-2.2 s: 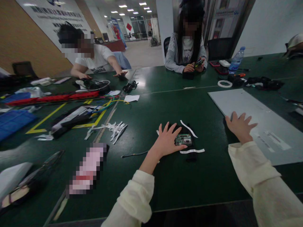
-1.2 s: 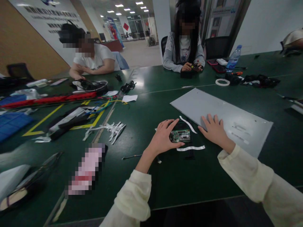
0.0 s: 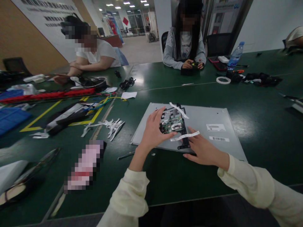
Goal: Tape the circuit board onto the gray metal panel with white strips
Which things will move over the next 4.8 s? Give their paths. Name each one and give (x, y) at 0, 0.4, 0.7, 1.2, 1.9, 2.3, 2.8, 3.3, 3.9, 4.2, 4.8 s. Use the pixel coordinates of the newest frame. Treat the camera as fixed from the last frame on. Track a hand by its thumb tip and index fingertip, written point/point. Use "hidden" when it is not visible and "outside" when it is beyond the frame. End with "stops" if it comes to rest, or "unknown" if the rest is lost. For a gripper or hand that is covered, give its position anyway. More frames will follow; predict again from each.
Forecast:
gray metal panel: (188, 130) (181, 133) stops
green circuit board in black bracket: (172, 125) (176, 125) (180, 129) (179, 130) (179, 131) (179, 131) (179, 131) (179, 131) (183, 128) stops
left hand: (176, 133)/(166, 108) (179, 133)/(170, 110) (184, 137)/(178, 115) (168, 131)/(163, 118) (138, 158)/(137, 148) (139, 159)/(137, 150) (151, 148)/(148, 136) (176, 140)/(178, 126) (180, 137)/(181, 123) stops
right hand: (186, 157)/(181, 141) (194, 142)/(187, 138) (209, 122)/(208, 116) (208, 125)/(206, 117) (207, 125)/(206, 117) (207, 126)/(206, 118) (207, 126)/(206, 117) (207, 125)/(205, 117) (207, 126)/(205, 118) (207, 126)/(205, 118) (198, 128)/(195, 121)

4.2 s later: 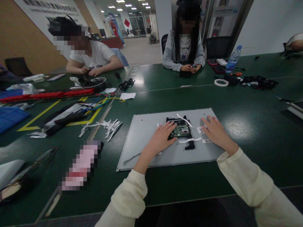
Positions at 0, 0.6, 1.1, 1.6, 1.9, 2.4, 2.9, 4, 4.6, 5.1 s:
left hand: (176, 138)/(178, 125) (177, 139)/(177, 126) (176, 140)/(177, 126) (177, 138)/(178, 126) (177, 138)/(177, 124) (180, 122)/(184, 117) (178, 123)/(183, 119) (179, 123)/(182, 118) (177, 125)/(181, 122) (186, 131)/(189, 129)
right hand: (204, 128)/(202, 120) (195, 130)/(191, 123) (195, 127)/(191, 127) (195, 125)/(192, 124) (195, 126)/(192, 124) (195, 127)/(192, 126) (195, 129)/(191, 128) (198, 130)/(193, 131) (195, 136)/(195, 135) (199, 132)/(196, 132)

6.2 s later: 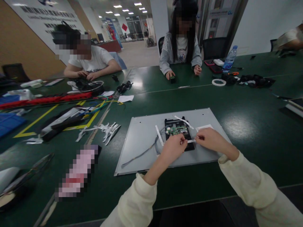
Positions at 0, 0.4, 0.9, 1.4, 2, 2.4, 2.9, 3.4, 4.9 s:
white tape strip: (191, 141) (190, 141) (190, 140) (190, 141) (190, 141) (190, 141) (189, 141) (188, 141) (184, 144)
white tape strip: (160, 136) (160, 136) (160, 136) (160, 136) (160, 136) (160, 136) (160, 136) (160, 136) (154, 139)
left hand: (187, 141)/(186, 146) (185, 142)/(185, 144) (186, 143)/(184, 144) (183, 142)/(183, 143) (184, 143)/(183, 145) (183, 142)/(180, 143) (181, 143)/(181, 144) (179, 143)/(180, 144) (155, 127)/(156, 126)
right hand: (197, 138)/(202, 143) (197, 139)/(202, 143) (195, 140)/(201, 143) (198, 137)/(203, 142) (199, 139)/(203, 142) (199, 139)/(206, 142) (199, 140)/(203, 143) (198, 140)/(202, 143) (194, 137)/(193, 138)

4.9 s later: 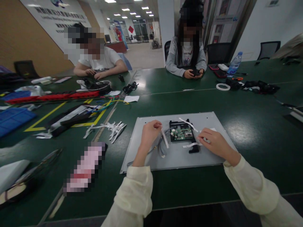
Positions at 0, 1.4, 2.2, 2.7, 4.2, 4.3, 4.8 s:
left hand: (160, 127)/(162, 126) (163, 126)/(161, 123) (164, 127)/(162, 124) (165, 124)/(164, 120) (163, 123)/(164, 128) (163, 123)/(165, 128) (164, 128)/(161, 134)
right hand: (199, 139)/(198, 140) (166, 143)/(165, 137) (168, 142)/(167, 145) (169, 140)/(167, 143) (170, 140)/(170, 142) (171, 140)/(169, 142) (171, 144)/(170, 145)

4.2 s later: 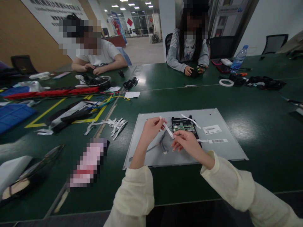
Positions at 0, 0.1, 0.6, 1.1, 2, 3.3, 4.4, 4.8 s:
white tape strip: (168, 129) (168, 129) (169, 133) (167, 132) (169, 130) (169, 131) (166, 135) (166, 135)
left hand: (165, 119)/(167, 124) (165, 119)/(167, 124) (166, 124)/(163, 130) (166, 122)/(163, 127) (169, 121)/(167, 126) (166, 121)/(165, 126) (165, 128)/(164, 130) (165, 129)/(163, 129)
right hand: (173, 137)/(172, 138) (173, 136)/(172, 138) (174, 140)/(172, 142) (171, 143)/(170, 146) (173, 139)/(173, 139) (174, 138)/(172, 142) (168, 155)/(166, 145) (168, 156)/(165, 146)

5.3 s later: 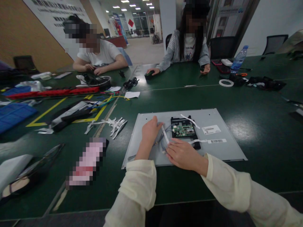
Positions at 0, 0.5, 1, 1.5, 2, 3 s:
gray metal panel: (181, 136) (181, 136) (191, 128) (227, 123) (231, 122) (251, 119)
white tape strip: (165, 136) (209, 106) stops
left hand: (162, 123)/(157, 122) (155, 120)/(154, 120) (156, 120)/(154, 122) (158, 120)/(156, 123) (160, 122)/(159, 125) (163, 125)/(162, 127)
right hand: (167, 156)/(168, 154) (167, 172)/(156, 161) (168, 147)/(162, 139) (194, 119)/(193, 112) (200, 121)/(192, 116) (216, 115)/(212, 110)

